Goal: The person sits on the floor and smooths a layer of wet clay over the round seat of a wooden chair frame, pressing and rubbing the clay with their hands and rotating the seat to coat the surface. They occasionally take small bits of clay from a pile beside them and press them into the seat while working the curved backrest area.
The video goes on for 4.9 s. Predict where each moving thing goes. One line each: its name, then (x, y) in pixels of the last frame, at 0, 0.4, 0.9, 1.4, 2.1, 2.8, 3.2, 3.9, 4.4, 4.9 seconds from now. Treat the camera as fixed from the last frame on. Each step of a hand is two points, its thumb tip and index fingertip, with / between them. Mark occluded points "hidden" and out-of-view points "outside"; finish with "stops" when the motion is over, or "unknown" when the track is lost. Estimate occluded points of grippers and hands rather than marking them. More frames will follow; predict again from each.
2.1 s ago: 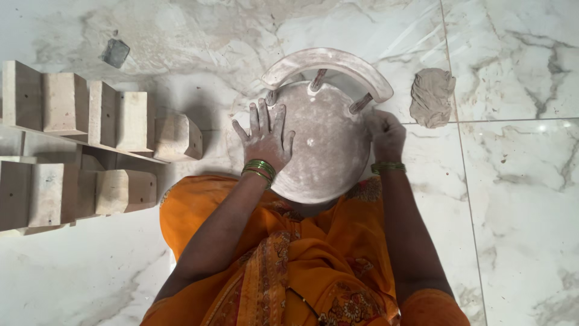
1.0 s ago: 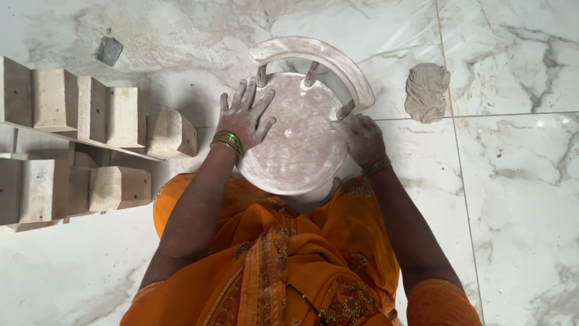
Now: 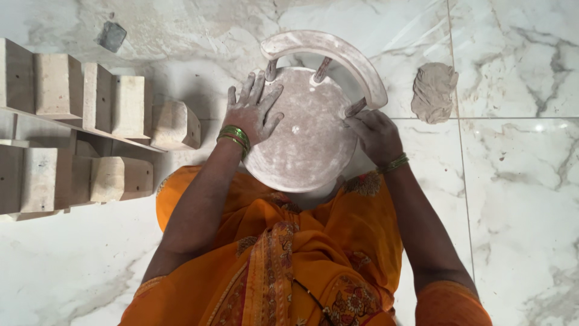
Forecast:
small round wooden chair with curved backrest: (302, 120) (303, 120) (304, 118) (311, 128) stops
small folded grey sandpaper piece: hidden (366, 123) (373, 112) hidden hidden hidden hidden hidden hidden hidden
left hand: (281, 116)/(279, 86) (282, 117)/(280, 85) (281, 117)/(276, 85) (276, 153)/(258, 144) (320, 141)/(314, 116) (322, 142)/(314, 119) (321, 141)/(313, 120) (322, 142)/(315, 115) stops
right hand: (361, 129)/(354, 123) (372, 127)/(364, 121) (376, 113)/(369, 109) (334, 127)/(333, 118) (328, 98)/(325, 93) (332, 104)/(328, 95) (328, 98)/(326, 93) (325, 95)/(322, 93) (326, 95)/(323, 89) (333, 99)/(334, 97)

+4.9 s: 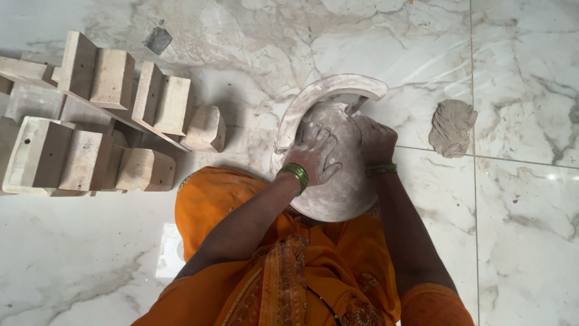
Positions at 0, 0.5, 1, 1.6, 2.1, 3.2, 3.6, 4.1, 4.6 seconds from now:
small folded grey sandpaper piece: hidden hidden hidden hidden (393, 131) (347, 205) hidden hidden hidden
left hand: (340, 166)/(333, 137) (332, 166)/(327, 138) (332, 168)/(327, 140) (335, 168)/(331, 139) (333, 165)/(329, 137) (287, 116)/(274, 86) (343, 184)/(327, 136) (329, 165)/(320, 120) (330, 163)/(324, 121)
right hand: (354, 122)/(355, 120) (353, 123)/(354, 116) (354, 123)/(349, 117) (361, 124)/(366, 128) (391, 123)/(396, 131) (346, 203)/(352, 214) (385, 169)/(374, 168) (347, 206)/(350, 200) (346, 201)/(347, 193)

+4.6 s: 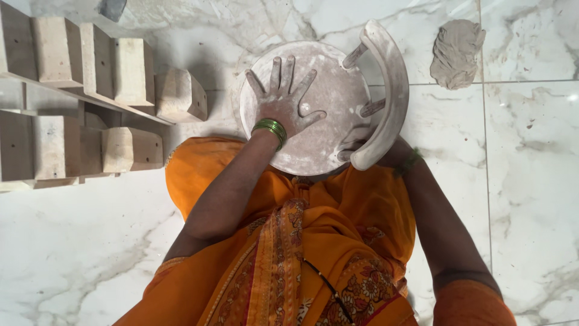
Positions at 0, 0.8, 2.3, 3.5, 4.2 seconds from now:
right hand: (346, 153)/(346, 144) (347, 141)/(342, 136) (350, 155)/(344, 150) (351, 149)/(362, 118) (388, 112)/(391, 104)

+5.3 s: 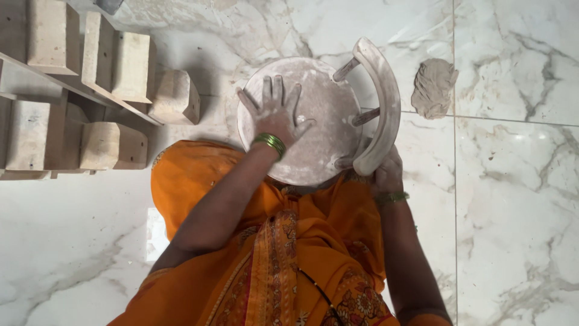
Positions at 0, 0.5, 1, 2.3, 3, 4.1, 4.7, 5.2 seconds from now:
small round wooden chair with curved backrest: (313, 118) (307, 115) (302, 112) stops
small folded grey sandpaper piece: hidden hidden (376, 129) (356, 132) (376, 135) (355, 129) (378, 120) (357, 115)
left hand: (314, 123)/(298, 84) (272, 117)/(235, 99) (256, 146)/(241, 140) (317, 147)/(311, 108) (315, 145)/(307, 107) (318, 143)/(308, 105) (318, 141)/(307, 104) (319, 137)/(306, 101)
right hand: (379, 150)/(373, 144) (359, 149)/(362, 139) (375, 131)/(374, 131) (361, 138)/(358, 130) (382, 128)/(383, 125) (358, 116)/(359, 115) (385, 109)/(384, 107) (362, 106)/(361, 103)

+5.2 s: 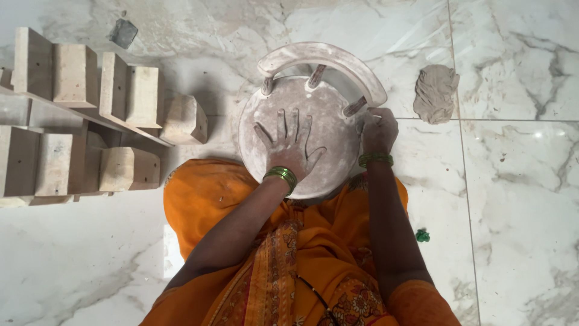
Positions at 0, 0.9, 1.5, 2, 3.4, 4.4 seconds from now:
small round wooden chair with curved backrest: (306, 127) (308, 125) (309, 125) (309, 125) (305, 125) (317, 129)
small folded grey sandpaper piece: (361, 124) (339, 132) hidden hidden hidden hidden
left hand: (324, 149)/(309, 114) (324, 147)/(310, 112) (325, 147)/(309, 112) (323, 149)/(309, 113) (271, 162)/(247, 149) (285, 172)/(258, 156)
right hand: (365, 116)/(364, 113) (339, 121)/(340, 119) (339, 125)/(340, 121) (347, 125)/(349, 126) (366, 138)/(364, 142) (291, 139)/(291, 145)

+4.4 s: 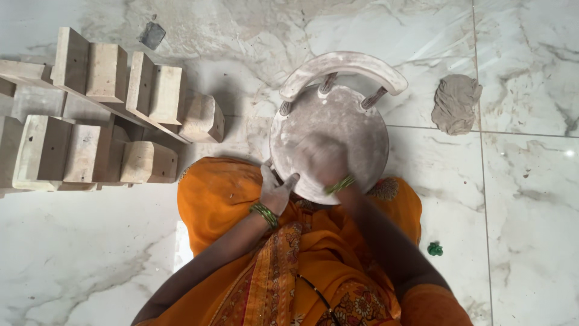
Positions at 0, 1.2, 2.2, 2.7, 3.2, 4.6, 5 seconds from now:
small folded grey sandpaper piece: hidden hidden hidden hidden (437, 157) hidden (421, 158)
left hand: (297, 175)/(272, 158) (297, 169)/(285, 156) (304, 168)/(290, 157) (291, 172)/(284, 152) (299, 171)/(283, 154) (261, 145)/(240, 125) (289, 148)/(259, 124)
right hand: (305, 143)/(305, 149) (311, 121)/(317, 122) (392, 119)/(395, 123) (272, 150)/(272, 158) (436, 153)/(444, 159) (407, 173)/(403, 176) (424, 155)/(425, 158)

